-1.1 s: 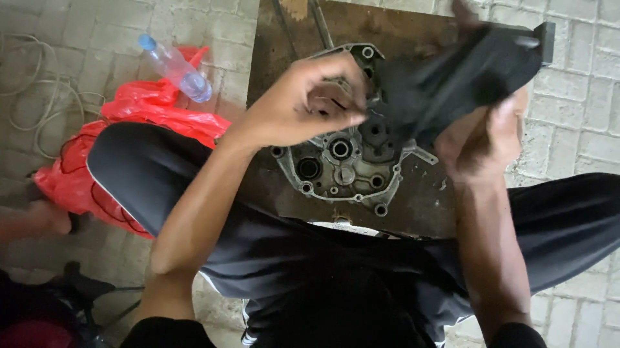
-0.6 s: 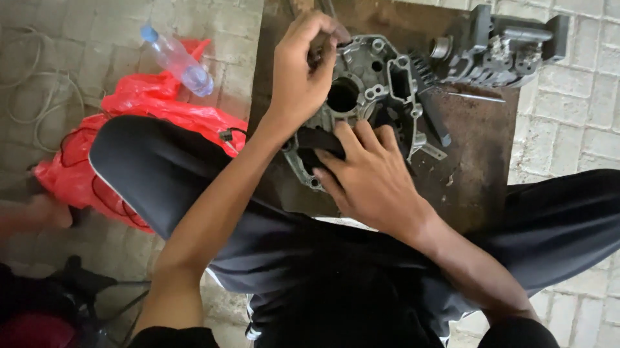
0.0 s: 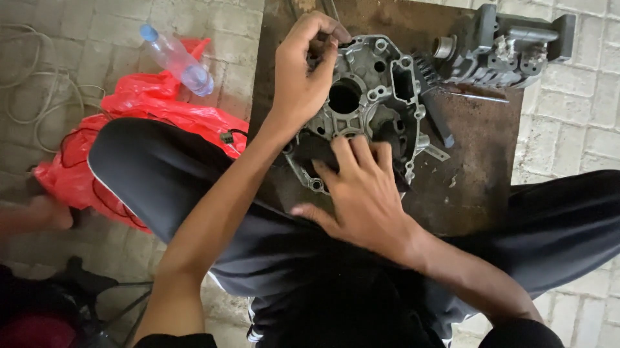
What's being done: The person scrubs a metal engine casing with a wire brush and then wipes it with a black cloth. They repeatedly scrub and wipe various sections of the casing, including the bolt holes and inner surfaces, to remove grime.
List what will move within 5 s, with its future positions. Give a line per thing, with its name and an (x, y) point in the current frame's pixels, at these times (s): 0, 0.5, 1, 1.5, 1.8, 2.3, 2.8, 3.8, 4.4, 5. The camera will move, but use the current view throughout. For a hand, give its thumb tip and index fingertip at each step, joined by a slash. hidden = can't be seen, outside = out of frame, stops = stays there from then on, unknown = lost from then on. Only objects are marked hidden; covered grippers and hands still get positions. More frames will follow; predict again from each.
black cloth: (341, 158) (339, 156) (335, 155) (329, 149) (325, 154) (332, 165) (329, 157) (337, 137) (336, 138) (361, 160)
left hand: (334, 48)/(343, 38) (338, 49)/(345, 43) (339, 50)/(346, 45) (338, 54)/(345, 47) (337, 53)/(346, 48) (336, 53)/(345, 47) (334, 54)/(341, 46) (335, 51)/(341, 46) (336, 56)/(343, 49) (337, 56)/(345, 53)
right hand: (291, 208)/(318, 159) (293, 201)/(317, 154) (285, 200)/(320, 154) (285, 181)/(313, 141) (282, 189)/(309, 153) (277, 215)/(305, 168) (278, 201)/(313, 153) (306, 169)/(321, 140) (298, 183)/(319, 150) (314, 202)/(342, 164)

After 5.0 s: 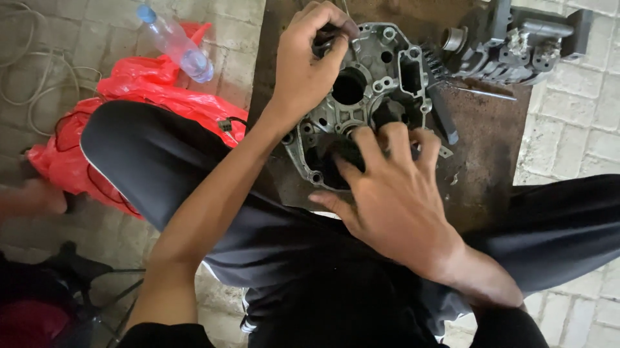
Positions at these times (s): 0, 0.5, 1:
black cloth: (363, 153) (364, 168) (350, 168)
right hand: (314, 195)/(343, 157) (288, 223)/(333, 189) (333, 186)/(340, 180)

